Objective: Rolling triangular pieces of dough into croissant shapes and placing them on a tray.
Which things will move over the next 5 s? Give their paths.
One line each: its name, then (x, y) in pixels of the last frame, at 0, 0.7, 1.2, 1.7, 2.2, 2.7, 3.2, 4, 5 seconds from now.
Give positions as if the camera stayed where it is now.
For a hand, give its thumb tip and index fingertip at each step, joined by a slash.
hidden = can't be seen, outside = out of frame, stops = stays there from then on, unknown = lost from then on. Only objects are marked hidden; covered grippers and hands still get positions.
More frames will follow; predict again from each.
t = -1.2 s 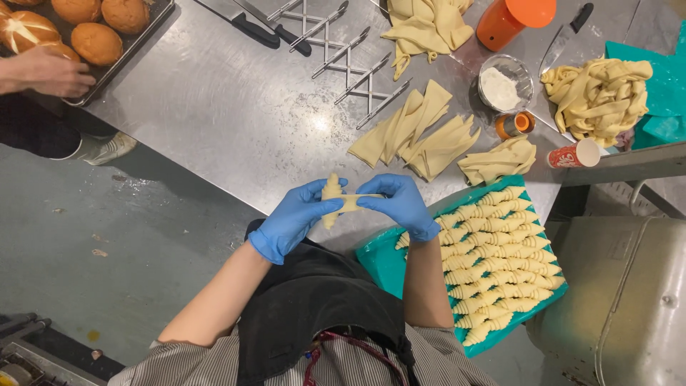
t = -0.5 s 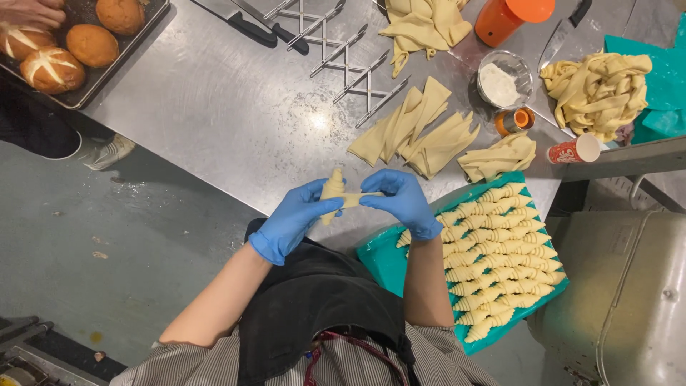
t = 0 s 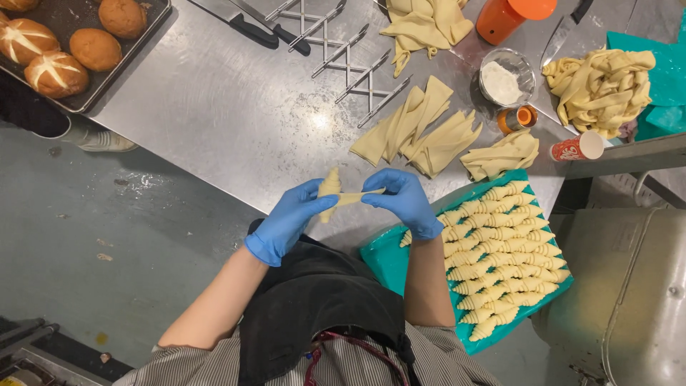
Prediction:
rolled dough croissant: (329, 194) (332, 195) (355, 181) (410, 207) (446, 267) (486, 288) (494, 296) hidden hidden
flat dough triangle: (370, 143) (370, 143) (370, 143) (370, 143) (370, 143) (370, 143) (370, 143) (378, 146) (392, 115)
left hand: (333, 199)/(338, 187) (337, 202)/(341, 184) (351, 180)/(363, 170) (402, 199)/(414, 201) (416, 242)/(401, 258) (365, 216)/(358, 233) (369, 211)/(363, 232) (376, 148)/(363, 149) (393, 107)/(392, 103)
right hand: (366, 200)/(366, 187) (361, 193)/(361, 186) (373, 186)/(371, 180) (418, 222)/(417, 213) (448, 274)/(446, 262) (475, 283)/(478, 285) (481, 290)/(481, 292) (392, 154)/(397, 157) (416, 112)/(418, 112)

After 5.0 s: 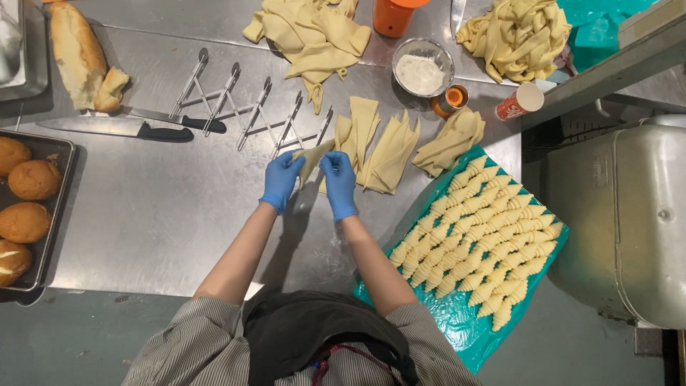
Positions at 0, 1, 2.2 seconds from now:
flat dough triangle: (312, 160) (303, 220) (268, 283)
left hand: (303, 160)/(303, 155) (287, 222)/(293, 211) (252, 291)/(269, 279)
right hand: (323, 159)/(327, 156) (324, 209)/(320, 209) (274, 272)/(259, 274)

